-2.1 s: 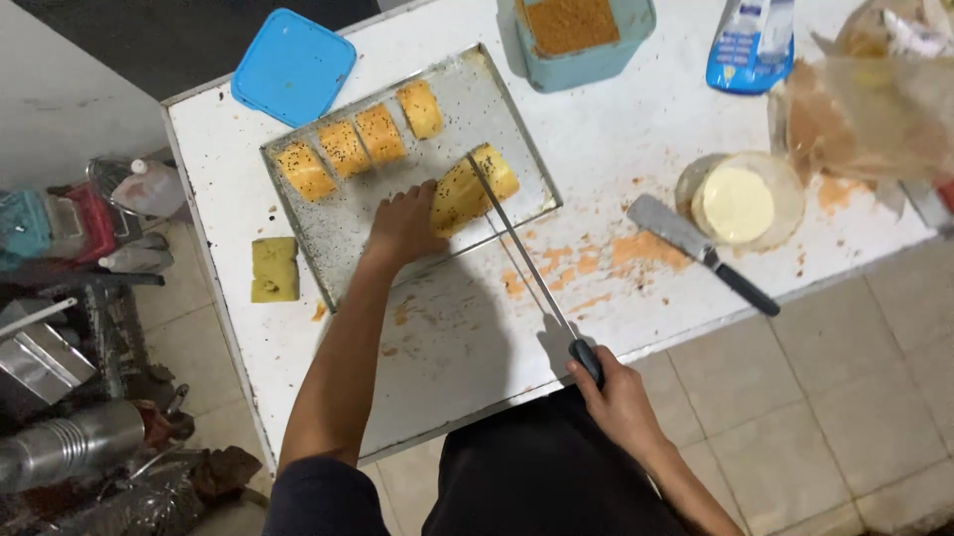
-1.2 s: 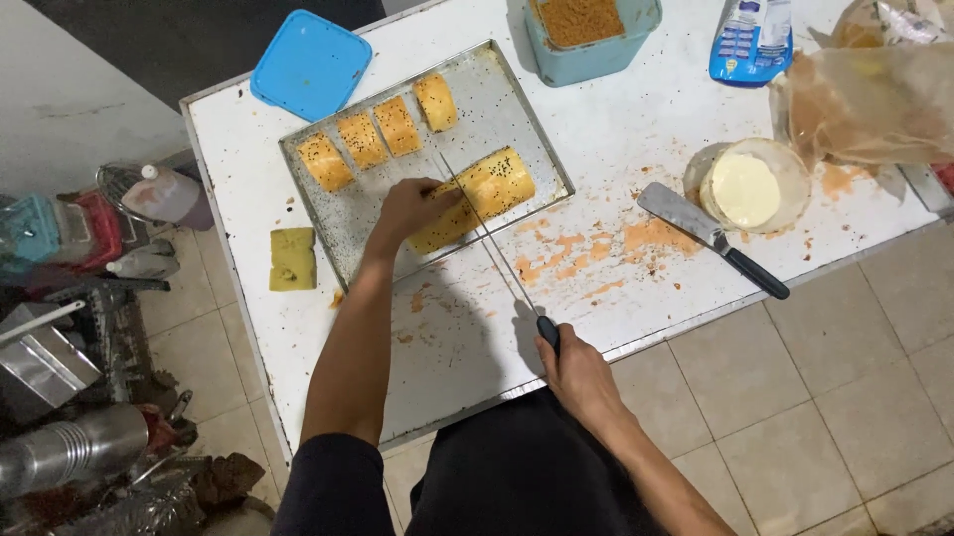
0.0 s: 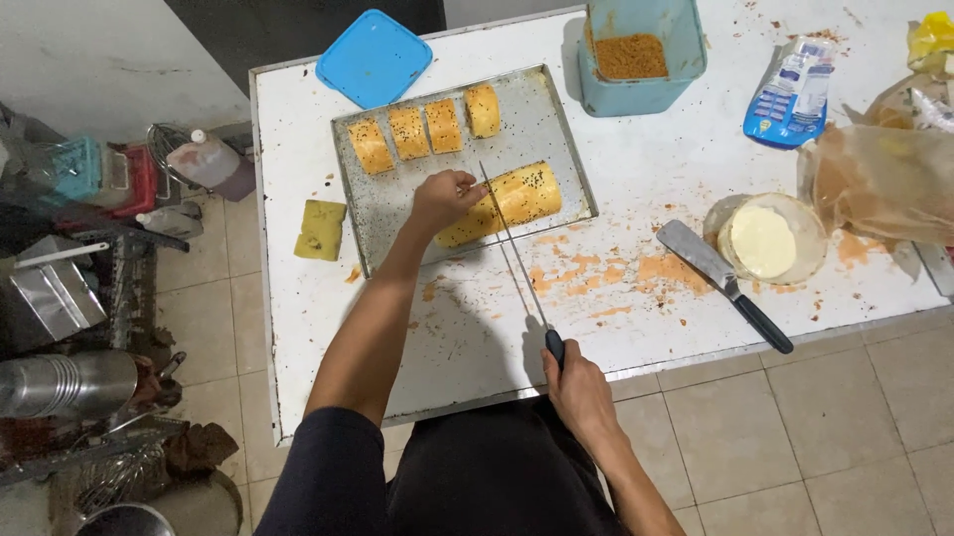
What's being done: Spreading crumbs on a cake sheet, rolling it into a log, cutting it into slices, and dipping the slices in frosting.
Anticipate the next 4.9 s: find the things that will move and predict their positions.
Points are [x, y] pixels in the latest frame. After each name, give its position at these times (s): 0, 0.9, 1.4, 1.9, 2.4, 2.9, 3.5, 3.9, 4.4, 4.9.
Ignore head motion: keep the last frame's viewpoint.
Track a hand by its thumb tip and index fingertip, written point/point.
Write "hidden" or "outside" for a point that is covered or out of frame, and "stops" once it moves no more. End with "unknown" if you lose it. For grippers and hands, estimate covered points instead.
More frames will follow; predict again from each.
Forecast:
long serrated knife with black handle: [525, 275] [511, 238] [503, 236] [506, 243] [509, 241] [494, 237] [504, 269] [513, 295] [513, 281] [519, 280]
left hand: [485, 189]/[476, 184] [495, 242]/[480, 193] [493, 236]/[479, 192] [494, 235]/[479, 191] [491, 232]/[485, 192] [476, 216]/[465, 170] [476, 220]/[468, 176] [486, 221]/[468, 175] [484, 214]/[466, 175] [479, 208]/[465, 164]
right hand: [547, 355]/[558, 362] [523, 309]/[542, 316] [518, 300]/[533, 305] [517, 305]/[534, 315] [523, 312]/[537, 320] [504, 294]/[519, 302] [518, 349]/[535, 351] [526, 369]/[543, 382] [535, 383]/[559, 388] [542, 383]/[567, 386]

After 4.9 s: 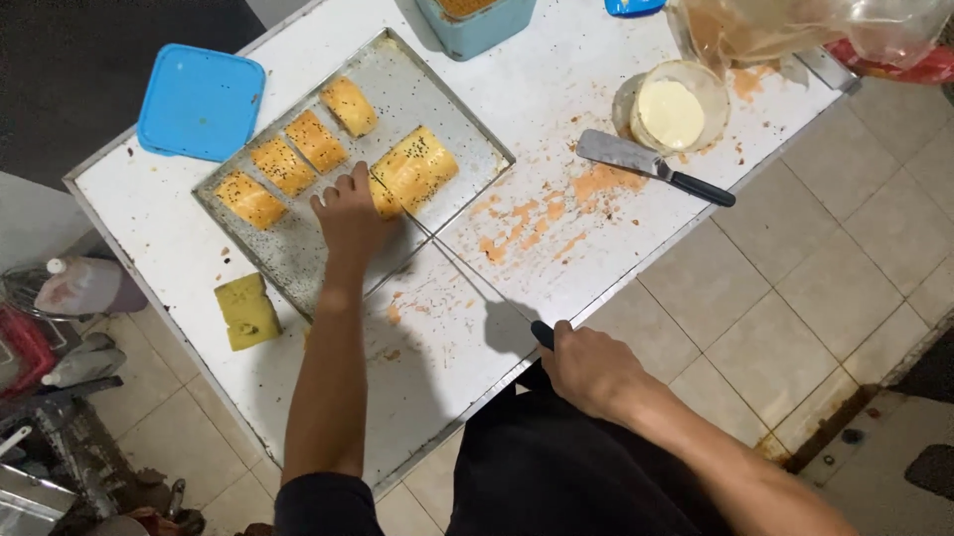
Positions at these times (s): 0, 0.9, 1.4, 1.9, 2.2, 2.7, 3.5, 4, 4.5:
long serrated knife with black handle: [474, 271] [427, 277] [404, 263] [403, 265] [393, 259] [419, 276] [409, 262] [432, 283] [461, 304]
left hand: [397, 207]/[360, 170] [355, 204]/[331, 194] [351, 209]/[333, 197] [355, 211]/[337, 199] [355, 213]/[336, 200] [359, 214]/[334, 200] [380, 252]/[334, 207] stops
right hand: [544, 359]/[567, 347] [483, 351]/[499, 352] [458, 341]/[478, 340] [451, 350]/[474, 342] [442, 333]/[466, 323] [465, 350]/[496, 339] [459, 328]/[480, 320] [477, 348]/[502, 334] [518, 382]/[548, 370]

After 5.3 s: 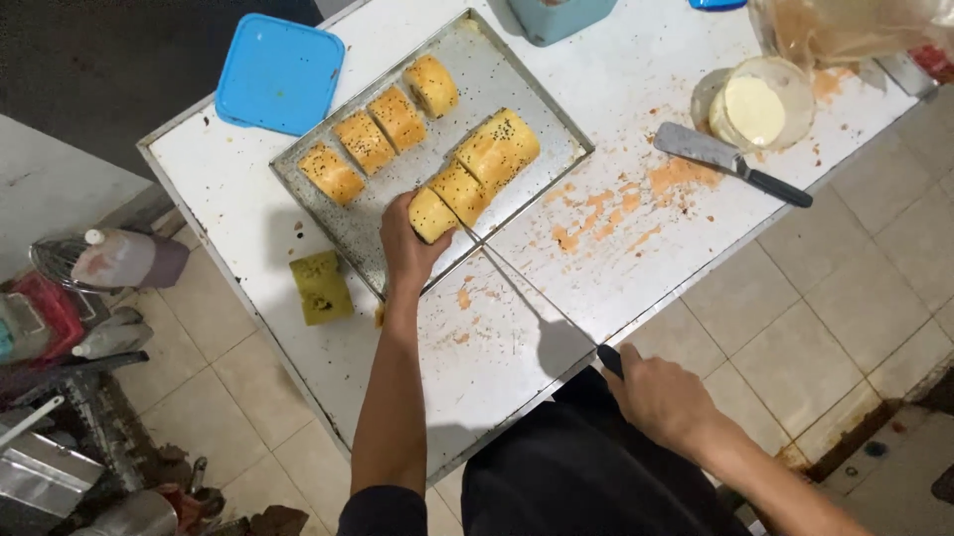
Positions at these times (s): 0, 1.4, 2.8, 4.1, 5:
long serrated knife with black handle: [537, 290] [526, 285] [530, 237] [587, 162] [571, 190]
sesame-topped roll cake slice: [459, 192] [459, 192] [451, 204] [439, 207] [439, 207]
sesame-topped roll cake slice: [431, 214] [399, 225] [395, 232] stops
left hand: [453, 232]/[414, 192] [431, 238]/[384, 205] [468, 222]/[433, 183] [546, 141]/[488, 98] [518, 125]/[497, 115]
right hand: [608, 381]/[631, 363] [601, 373]/[617, 353] [589, 296]/[601, 291] [632, 250]/[642, 260] [624, 273]/[635, 282]

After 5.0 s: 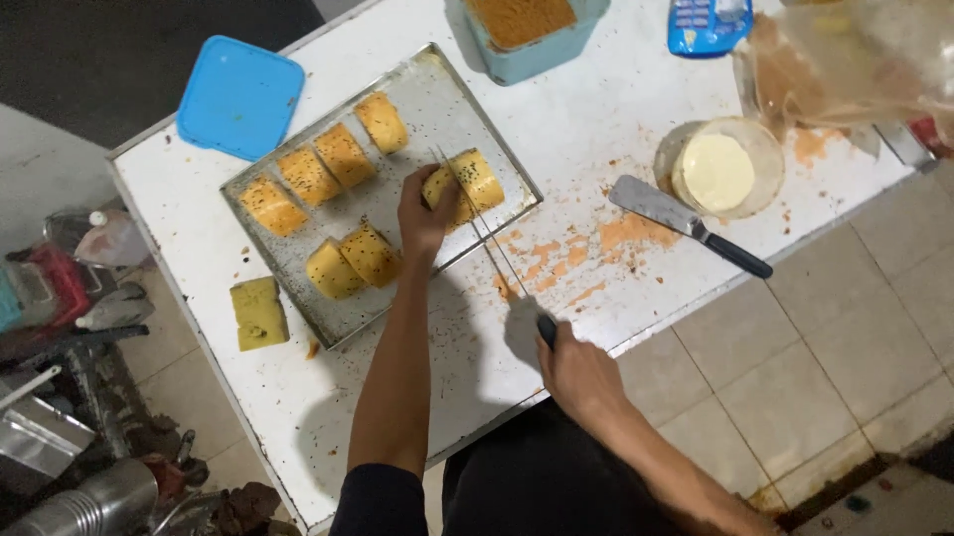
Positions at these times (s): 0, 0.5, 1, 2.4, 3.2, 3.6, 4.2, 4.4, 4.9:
long serrated knife with black handle: [499, 250] [502, 260] [507, 267] [483, 235] [515, 286] [493, 252] [514, 283] stops
sesame-topped roll cake slice: [446, 195] [447, 194] [450, 200] [450, 200] [447, 199] [434, 179] stops
left hand: [452, 179]/[436, 163] [450, 180]/[433, 162] [461, 189]/[440, 169] [480, 225]/[436, 174] [471, 221]/[438, 177] [460, 207]/[418, 153] [459, 201]/[422, 157] [457, 198]/[420, 160] [457, 198]/[412, 161]
right hand: [537, 344]/[555, 349] [541, 357]/[559, 352] [549, 360]/[564, 364] [515, 305]/[536, 306] [560, 372]/[580, 355] [528, 319]/[550, 311] [559, 370]/[586, 354] [572, 371]/[589, 368] [578, 383]/[597, 365]

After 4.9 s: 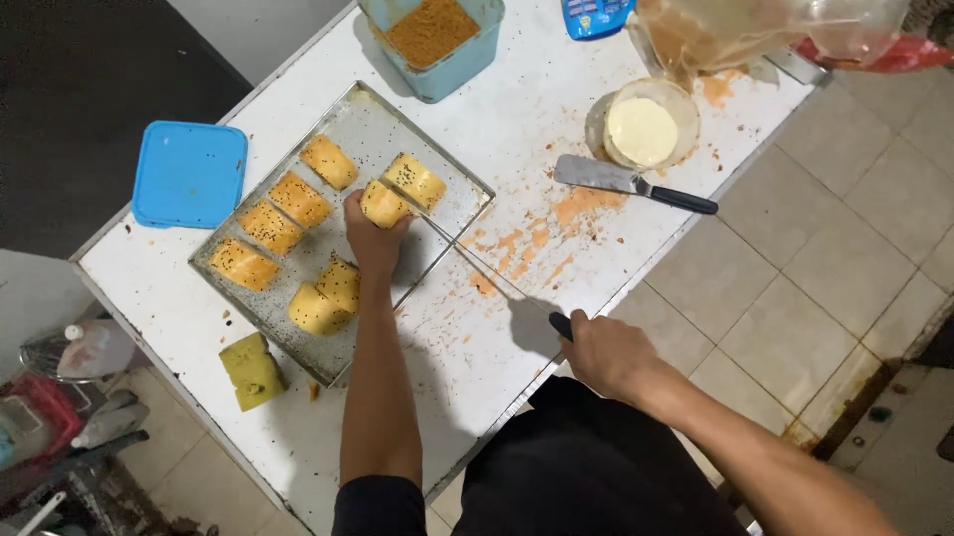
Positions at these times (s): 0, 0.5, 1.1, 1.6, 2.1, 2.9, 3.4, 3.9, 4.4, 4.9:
long serrated knife with black handle: [484, 265] [485, 264] [745, 169] [683, 87] [645, 91] [664, 91] stops
offset spatula with black handle: [635, 183] [635, 183] [635, 183] [635, 183] [635, 183] [635, 183] [619, 215] [666, 89] [669, 97] [656, 181]
clear round tub of frosting: [645, 127] [645, 127] [645, 127] [645, 127] [645, 127] [645, 127] [645, 127] [644, 132] [593, 189] [593, 189]
metal baking tray: [341, 231] [341, 231] [345, 248] [378, 257] [425, 310] stops
sesame-topped roll cake slice: [416, 180] [416, 180] [416, 180] [416, 180] [416, 180] [416, 180] [537, 267] [521, 274] [516, 289] [524, 267]
sesame-topped roll cake slice: [383, 204] [408, 223] [457, 223] [457, 223] [457, 223] [462, 319] [447, 329] stops
left hand: [416, 215]/[365, 192] [430, 228]/[346, 183] [427, 278]/[423, 278] [450, 297]/[455, 299] [507, 365]/[504, 373] [492, 349]/[434, 297] [543, 264]/[508, 257] [489, 286]/[495, 260] [472, 306]/[486, 273] [485, 255]/[499, 248]
right hand: [566, 350]/[581, 330] [544, 340]/[554, 322] [765, 249]/[784, 236] [731, 143]/[739, 123] [701, 132]/[702, 109] [719, 175]/[710, 167] [684, 231]/[667, 209] [685, 131]/[689, 134] [699, 152]/[697, 157] [699, 189]/[689, 191]

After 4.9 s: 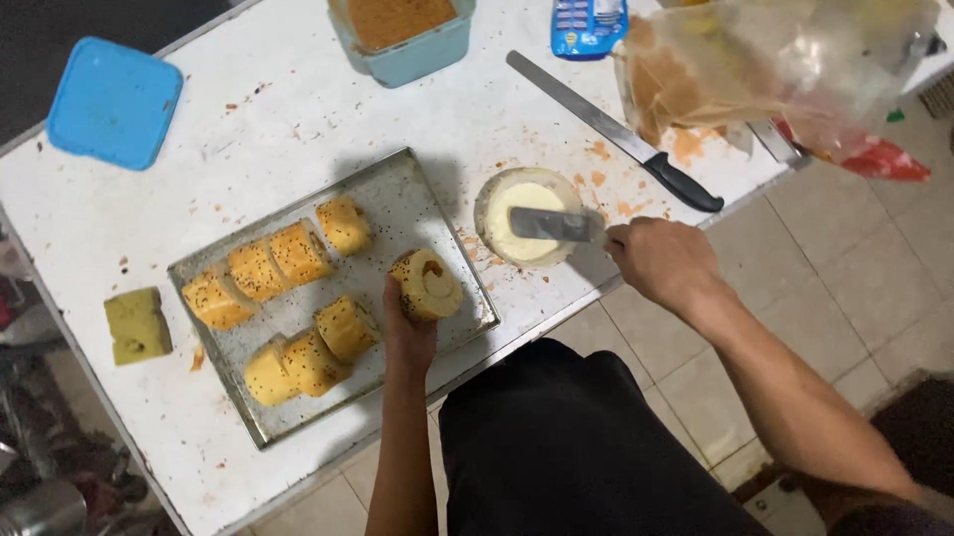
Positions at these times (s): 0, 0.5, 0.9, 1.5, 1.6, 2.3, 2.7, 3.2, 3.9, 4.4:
offset spatula with black handle: [581, 228] [565, 248] [532, 284] [510, 293] [522, 274] [490, 336] [460, 309] [507, 279] [480, 274] [476, 230]
sesame-topped roll cake slice: [426, 284] [403, 309] [416, 288] [417, 313] [409, 311] [388, 264] [385, 277] [369, 267] [376, 272] [414, 281]
left hand: [383, 265]/[413, 256] [374, 275]/[402, 267] [386, 252]/[435, 242] [401, 248]/[451, 235] [396, 256]/[442, 240] [375, 235]/[412, 214] [388, 242]/[421, 222] [362, 228]/[400, 203] [369, 236]/[399, 209] [422, 253]/[412, 235]
right hand: [616, 250]/[610, 248] [594, 253]/[597, 260] [569, 321]/[559, 304] [544, 328]/[542, 303] [547, 314]/[548, 291] [515, 363]/[509, 344] [492, 347]/[486, 328] [528, 316]/[530, 298] [496, 314]/[496, 294] [472, 283]/[474, 258]

